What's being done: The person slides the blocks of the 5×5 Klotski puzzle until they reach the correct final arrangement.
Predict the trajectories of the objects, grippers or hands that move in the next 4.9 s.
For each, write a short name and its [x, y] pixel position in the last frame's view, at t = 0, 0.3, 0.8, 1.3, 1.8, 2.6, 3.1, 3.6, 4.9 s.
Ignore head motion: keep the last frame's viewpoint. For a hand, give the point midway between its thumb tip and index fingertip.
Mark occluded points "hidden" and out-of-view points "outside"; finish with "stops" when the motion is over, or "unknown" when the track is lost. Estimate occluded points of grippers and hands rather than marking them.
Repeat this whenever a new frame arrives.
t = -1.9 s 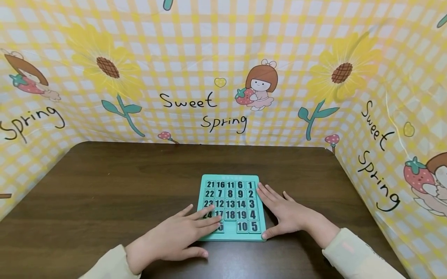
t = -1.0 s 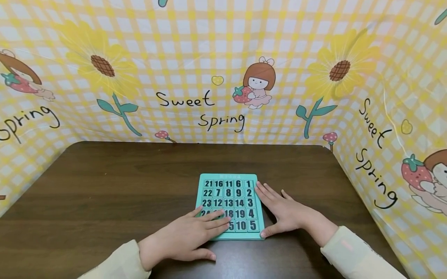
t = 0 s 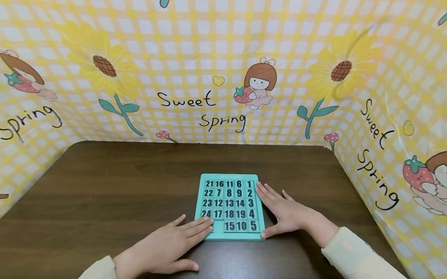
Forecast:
teal number tile 24: [207, 214] [207, 214] [207, 214] [206, 215] [205, 223] stops
teal number tile 23: [207, 203] [207, 203] [207, 203] [207, 203] [207, 203] [207, 204] [207, 206] [206, 208] [206, 214]

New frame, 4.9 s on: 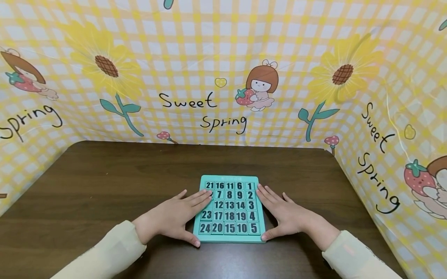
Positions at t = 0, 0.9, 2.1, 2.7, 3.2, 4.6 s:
teal number tile 21: [210, 185] [210, 185] [210, 186] [209, 193] [209, 195] hidden

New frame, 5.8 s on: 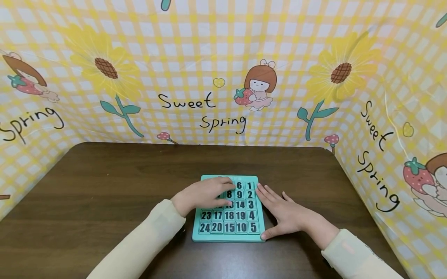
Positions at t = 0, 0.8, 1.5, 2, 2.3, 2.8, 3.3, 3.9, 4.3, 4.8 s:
teal number tile 11: [228, 185] [219, 186] hidden hidden hidden [219, 185] stops
teal number tile 6: [239, 185] [239, 185] [237, 185] [230, 186] [229, 185] hidden hidden hidden hidden [229, 185]
teal number tile 1: [249, 186] [249, 186] [249, 186] [249, 186] [249, 186] [249, 186] [248, 186] [243, 186] [239, 186] [239, 185]
left hand: [227, 195] [217, 197] [232, 197] [227, 197] [222, 197] [229, 200] [241, 198] [235, 197] [231, 200] [240, 210]

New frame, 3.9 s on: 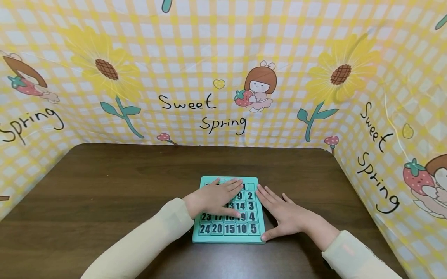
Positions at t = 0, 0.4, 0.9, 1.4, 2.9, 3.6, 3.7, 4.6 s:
teal number tile 2: [250, 196] [250, 196] [250, 196] [249, 190] [250, 186] stops
teal number tile 3: [251, 205] [251, 205] [251, 205] [251, 205] [251, 202] [251, 196] stops
left hand: [235, 198] [231, 201] [240, 212] [240, 206] [241, 215] [241, 208] unknown

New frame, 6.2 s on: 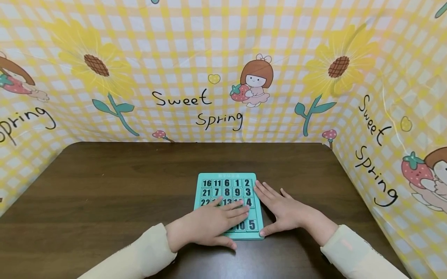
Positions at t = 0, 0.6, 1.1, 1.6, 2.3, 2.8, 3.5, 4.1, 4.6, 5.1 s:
teal number tile 15: [228, 227] [228, 227] [228, 227] [228, 227] hidden hidden [228, 226] [229, 226] [234, 226] [240, 225]
teal number tile 5: [252, 225] [251, 223] [250, 215] stops
teal number tile 10: [240, 226] [240, 226] [240, 226] [240, 226] [241, 225] [249, 226] stops
left hand: [237, 228] [240, 236] [239, 226] [230, 230] [227, 245] [234, 243] [220, 241] [217, 244] unknown

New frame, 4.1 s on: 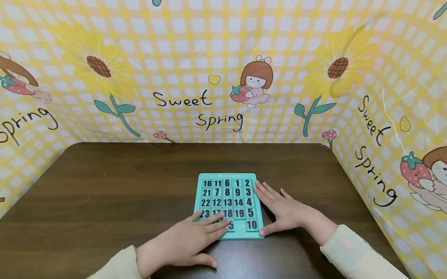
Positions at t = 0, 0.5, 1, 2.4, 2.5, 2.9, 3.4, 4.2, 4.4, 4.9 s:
teal number tile 15: [229, 226] [234, 225] [240, 225] stops
teal number tile 24: hidden hidden hidden hidden hidden [204, 226] [207, 225] [215, 226] stops

